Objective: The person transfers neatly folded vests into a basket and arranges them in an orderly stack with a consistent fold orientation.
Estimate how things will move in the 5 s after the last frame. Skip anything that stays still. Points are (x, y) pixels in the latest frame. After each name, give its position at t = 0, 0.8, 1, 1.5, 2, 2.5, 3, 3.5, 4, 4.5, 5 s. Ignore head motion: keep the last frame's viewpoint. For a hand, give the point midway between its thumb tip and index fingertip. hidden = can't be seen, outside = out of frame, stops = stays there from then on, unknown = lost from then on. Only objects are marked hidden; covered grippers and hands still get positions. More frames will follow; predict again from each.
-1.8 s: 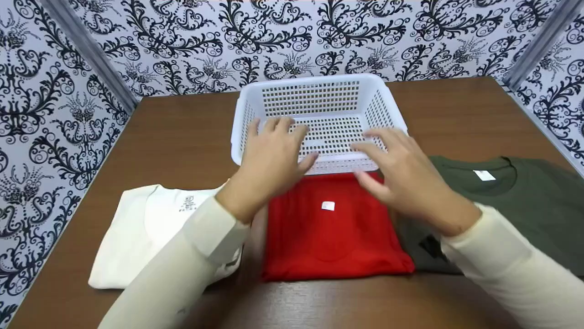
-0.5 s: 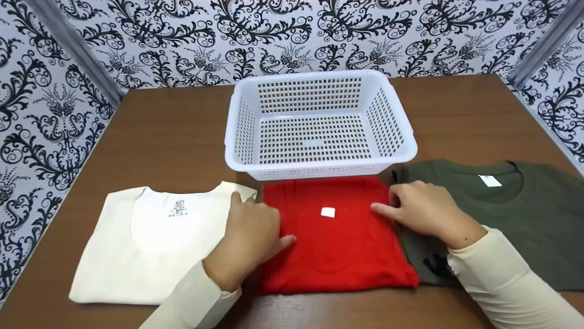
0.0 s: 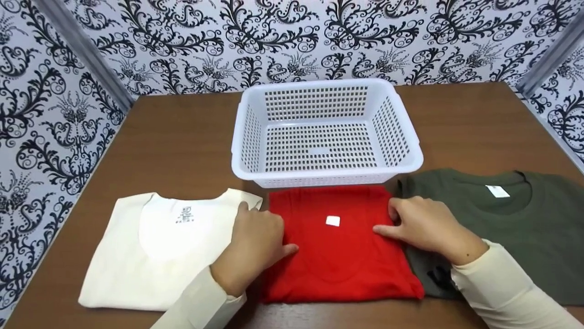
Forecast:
folded red vest: (338, 244) (334, 245) (334, 246) (335, 245) (335, 245) (336, 247) (336, 247) (336, 249) (335, 251) (339, 259) (348, 208)
left hand: (283, 245) (292, 243) (293, 241) (299, 239) (303, 236) (301, 237) (310, 227) (315, 219) (313, 233) (306, 239) (298, 193)
right hand: (388, 228) (373, 229) (372, 226) (370, 217) (371, 219) (370, 234) (367, 239) (372, 240) (363, 240) (374, 248) (395, 199)

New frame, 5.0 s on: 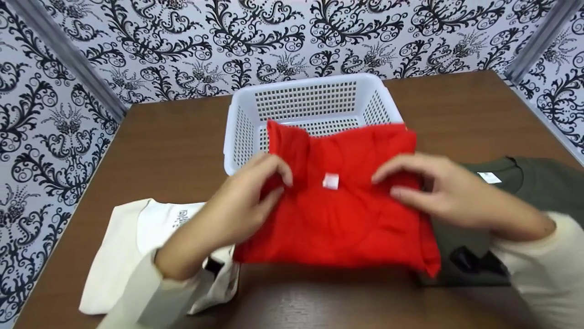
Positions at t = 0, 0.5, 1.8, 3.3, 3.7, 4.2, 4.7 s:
folded red vest: (338, 201) (318, 138) (308, 142) stops
left hand: (288, 190) (274, 118) (276, 136) (274, 147) (273, 149) (274, 145) (339, 149)
right hand: (384, 190) (361, 122) (344, 129) (346, 147) (346, 120) (469, 157) (545, 193)

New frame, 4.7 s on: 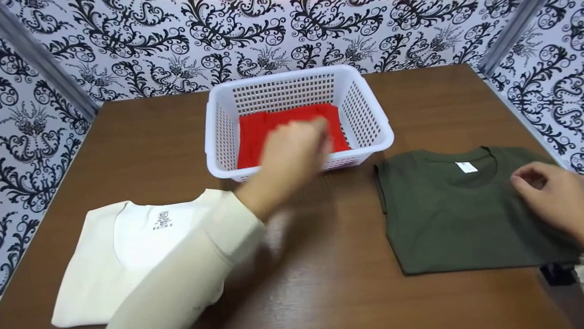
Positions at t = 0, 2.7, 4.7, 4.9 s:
folded dark green shirt: (476, 210) (476, 210) (467, 223) (475, 223)
left hand: (324, 143) (419, 200) (425, 214) (430, 210)

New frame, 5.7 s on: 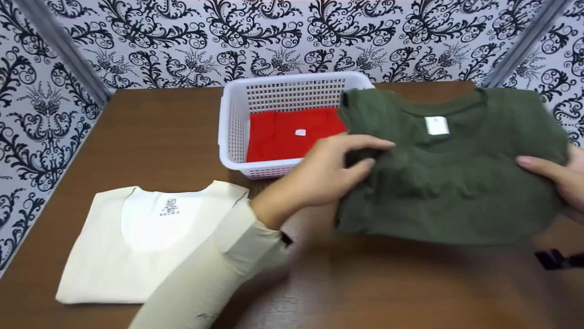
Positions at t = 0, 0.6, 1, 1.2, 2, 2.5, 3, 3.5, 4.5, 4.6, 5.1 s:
folded dark green shirt: (449, 168) (353, 134) (320, 126) (320, 135) (308, 113) (298, 115) (298, 123) (303, 127) stops
left hand: (383, 154) (292, 119) (248, 106) (251, 114) (240, 93) (235, 94) (243, 106) (249, 117) (277, 144) stops
right hand: (515, 150) (415, 111) (376, 97) (366, 102) (361, 87) (355, 96) (358, 103) (357, 100) (334, 128) stops

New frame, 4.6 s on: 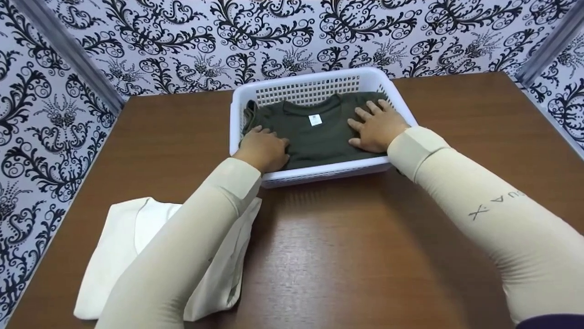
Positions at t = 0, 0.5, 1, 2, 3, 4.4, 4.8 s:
left hand: (288, 151) (287, 153) (278, 144) (202, 236) (194, 253) unknown
right hand: (351, 133) (351, 131) (345, 143) (343, 149) (267, 162) (245, 233) (237, 253)

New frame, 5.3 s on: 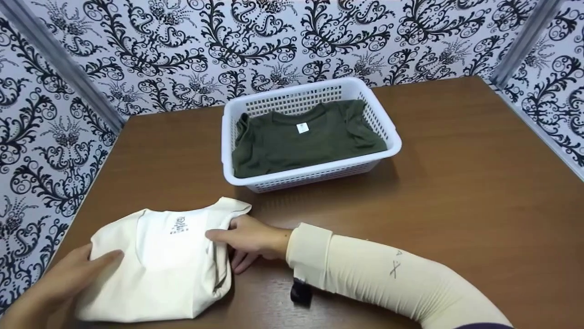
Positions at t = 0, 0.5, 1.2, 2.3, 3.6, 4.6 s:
folded cream vest: (160, 263) (158, 263) (160, 268) (246, 186) (305, 136) (305, 141)
left hand: (121, 252) (122, 257) (122, 262) (189, 186) (261, 131) (260, 123)
right hand: (215, 243) (212, 234) (216, 244) (312, 162) (355, 118) (348, 108)

